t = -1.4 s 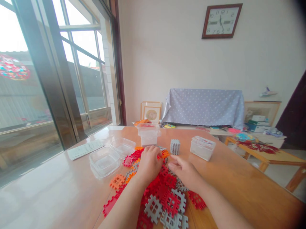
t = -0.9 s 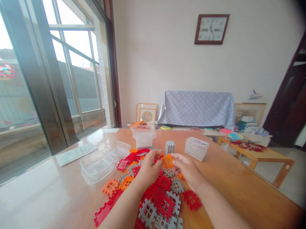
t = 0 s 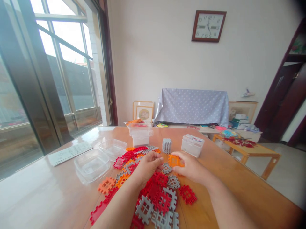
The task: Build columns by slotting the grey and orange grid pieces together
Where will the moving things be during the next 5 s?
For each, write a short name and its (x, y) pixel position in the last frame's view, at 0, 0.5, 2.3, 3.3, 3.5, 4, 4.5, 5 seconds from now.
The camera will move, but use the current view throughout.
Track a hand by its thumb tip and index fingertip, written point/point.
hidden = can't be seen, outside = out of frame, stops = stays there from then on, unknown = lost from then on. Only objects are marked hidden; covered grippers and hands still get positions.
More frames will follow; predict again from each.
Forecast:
orange grid piece: (174, 161) (180, 165) hidden hidden hidden hidden hidden hidden
orange grid piece: (157, 151) (157, 151) hidden hidden hidden (149, 161) (160, 162) (165, 164)
left hand: (165, 159)/(161, 159) (161, 156)/(158, 158) (132, 144)/(133, 147) (134, 145)/(134, 147) (134, 145)/(135, 147) (140, 147)/(141, 149) (158, 160)/(157, 157) (162, 161)/(161, 158)
right hand: (175, 167)/(171, 155) (181, 173)/(177, 161) (149, 153)/(146, 149) unknown

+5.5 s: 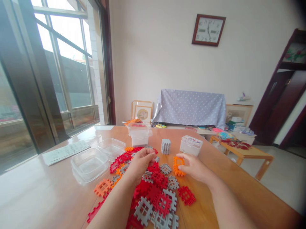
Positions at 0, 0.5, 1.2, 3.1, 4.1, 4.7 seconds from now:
left hand: (157, 154)/(155, 155) (156, 154)/(154, 155) (145, 148)/(144, 149) unknown
right hand: (180, 167)/(175, 156) (181, 173)/(177, 164) (180, 171)/(176, 160) (153, 194)/(148, 170) (169, 156)/(166, 161) (166, 166)/(164, 153)

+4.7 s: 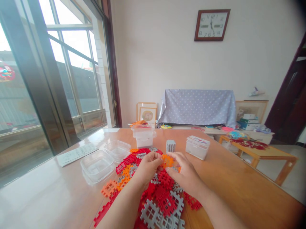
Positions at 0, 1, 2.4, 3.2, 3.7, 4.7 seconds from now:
orange grid piece: (168, 161) (184, 168) stops
orange grid piece: (124, 183) (124, 183) (124, 183) (128, 176) (135, 164) (152, 183)
orange grid piece: (126, 172) hidden hidden (126, 169) (132, 164) (143, 174)
left hand: (165, 161)/(162, 161) (160, 155)/(158, 157) (128, 145)/(130, 147) (115, 145)/(116, 146) stops
right hand: (169, 168)/(167, 154) (188, 174)/(183, 163) (151, 187)/(150, 172) (122, 189)/(126, 164) (133, 169)/(133, 165) (141, 155)/(140, 153)

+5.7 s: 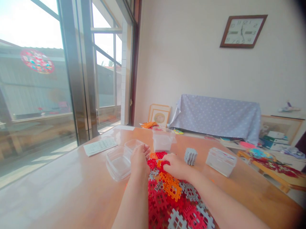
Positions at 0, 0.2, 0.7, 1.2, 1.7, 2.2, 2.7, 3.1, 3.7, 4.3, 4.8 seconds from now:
orange grid piece: (153, 156) (153, 156) (152, 155) (154, 158) (157, 161) (191, 178) (200, 176) (204, 179) (204, 173) (208, 172) (213, 179)
left hand: (145, 145)/(145, 146) (145, 145)/(145, 146) (146, 145)/(145, 146) (146, 145)/(145, 146) (147, 145)/(146, 146) (169, 149)/(168, 151) (198, 174)/(196, 169) (203, 175)/(199, 169) (204, 176)/(197, 172) (205, 170)/(200, 172) (195, 163)/(191, 165)
right hand: (165, 166)/(163, 167) (167, 164)/(165, 164) (153, 156)/(153, 155) unknown

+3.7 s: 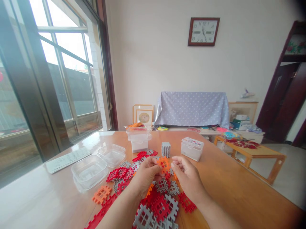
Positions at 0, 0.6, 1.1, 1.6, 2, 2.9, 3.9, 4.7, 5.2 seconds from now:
orange grid piece: (164, 165) (169, 163) (180, 168) (179, 168) (179, 168) (179, 168) hidden hidden hidden
orange grid piece: (150, 189) (150, 189) (150, 189) (150, 189) (150, 189) (150, 189) (147, 177) (152, 162) (161, 167)
left hand: (164, 168)/(159, 166) (164, 162)/(162, 165) (156, 157)/(154, 160) (155, 156)/(153, 159) (153, 156)/(151, 159) (152, 155)/(150, 159) (153, 191)/(150, 174) (155, 164)/(155, 156) (159, 159)/(167, 157)
right hand: (173, 165)/(172, 159) (174, 169)/(171, 156) (185, 170)/(182, 156) (184, 172)/(180, 157) (186, 173)/(180, 159) (183, 176)/(178, 163) (171, 176)/(168, 173) (166, 177)/(162, 167) (168, 176)/(166, 161)

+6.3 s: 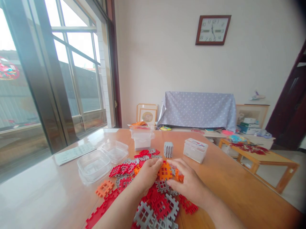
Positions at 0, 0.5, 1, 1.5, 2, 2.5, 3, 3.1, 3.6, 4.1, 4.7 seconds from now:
orange grid piece: (165, 171) (182, 164) (182, 168) (182, 171) (182, 171) (182, 171) hidden hidden hidden hidden hidden
orange grid piece: (137, 170) (137, 170) (137, 170) (137, 170) (140, 168) (143, 166) (170, 165) (170, 168) (168, 167) (170, 169) (183, 166)
left hand: (166, 158)/(166, 168) (160, 154)/(158, 160) (156, 153)/(153, 158) (149, 157)/(148, 158) (146, 171)/(146, 169) (144, 156)/(145, 161) (166, 162)/(168, 166) (166, 161)/(168, 165) (167, 168)/(163, 163) (169, 170)/(164, 165) (162, 161)/(159, 160)
right hand: (171, 181)/(167, 162) (186, 169)/(184, 159) (187, 173)/(184, 164) (185, 168)/(183, 161) (176, 169)/(174, 167) (176, 169)/(174, 166) (173, 170)/(169, 166) (174, 170)/(170, 167) (179, 168)/(173, 159) (174, 178)/(171, 164) (188, 171)/(185, 162)

